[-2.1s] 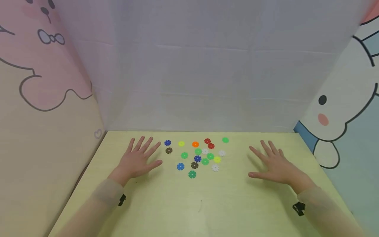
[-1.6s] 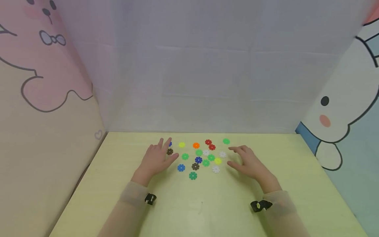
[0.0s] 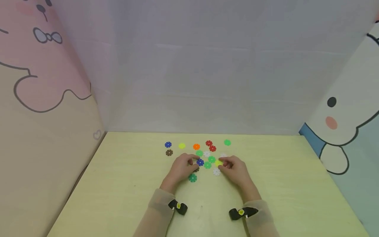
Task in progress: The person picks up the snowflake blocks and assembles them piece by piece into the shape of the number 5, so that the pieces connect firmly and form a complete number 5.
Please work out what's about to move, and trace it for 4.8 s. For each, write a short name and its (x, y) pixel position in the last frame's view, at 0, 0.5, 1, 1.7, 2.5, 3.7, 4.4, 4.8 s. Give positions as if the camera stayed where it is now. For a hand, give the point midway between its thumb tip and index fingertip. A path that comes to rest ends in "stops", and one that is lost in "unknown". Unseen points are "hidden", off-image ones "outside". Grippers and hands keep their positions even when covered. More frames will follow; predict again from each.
yellow snowflake block: (219, 163) (218, 163) (218, 162) (209, 161) (208, 161) (206, 162) (207, 163) (204, 160)
right hand: (219, 163) (219, 163) (218, 163) (209, 161) (207, 163) (205, 165) (205, 164) (210, 165)

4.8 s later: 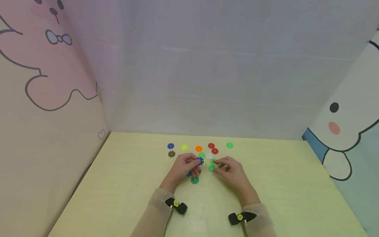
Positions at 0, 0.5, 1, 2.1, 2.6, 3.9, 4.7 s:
white snowflake block: (218, 174) (218, 174) (218, 174) (215, 163) stops
right hand: (212, 167) (217, 173) (217, 174) (214, 162) stops

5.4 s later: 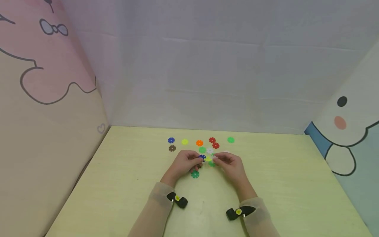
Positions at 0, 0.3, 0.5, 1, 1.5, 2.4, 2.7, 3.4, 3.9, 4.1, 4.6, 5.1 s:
dark blue snowflake block: (203, 158) (202, 156) (202, 157) (201, 157) (197, 152) (198, 153) stops
yellow snowflake block: (208, 159) (208, 158) (208, 158) (207, 158) (203, 153) (203, 153) (203, 153) (204, 154) (203, 153) (204, 153) stops
white snowflake block: hidden hidden hidden hidden (227, 154) (228, 156) (228, 158) (226, 154) (221, 155) (221, 155) (218, 156) (217, 155)
left hand: (202, 161) (202, 159) (201, 159) (201, 159) (196, 153) (197, 154) (197, 154) (197, 154) (197, 153) (197, 154) stops
right hand: (212, 158) (212, 159) (212, 159) (213, 157) (227, 154) (226, 156) (227, 157) (225, 154) (221, 156) stops

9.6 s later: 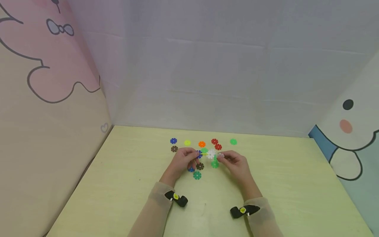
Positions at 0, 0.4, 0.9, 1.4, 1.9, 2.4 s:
right hand: (217, 157) (217, 157) (217, 158) (216, 160) (219, 157) (232, 147)

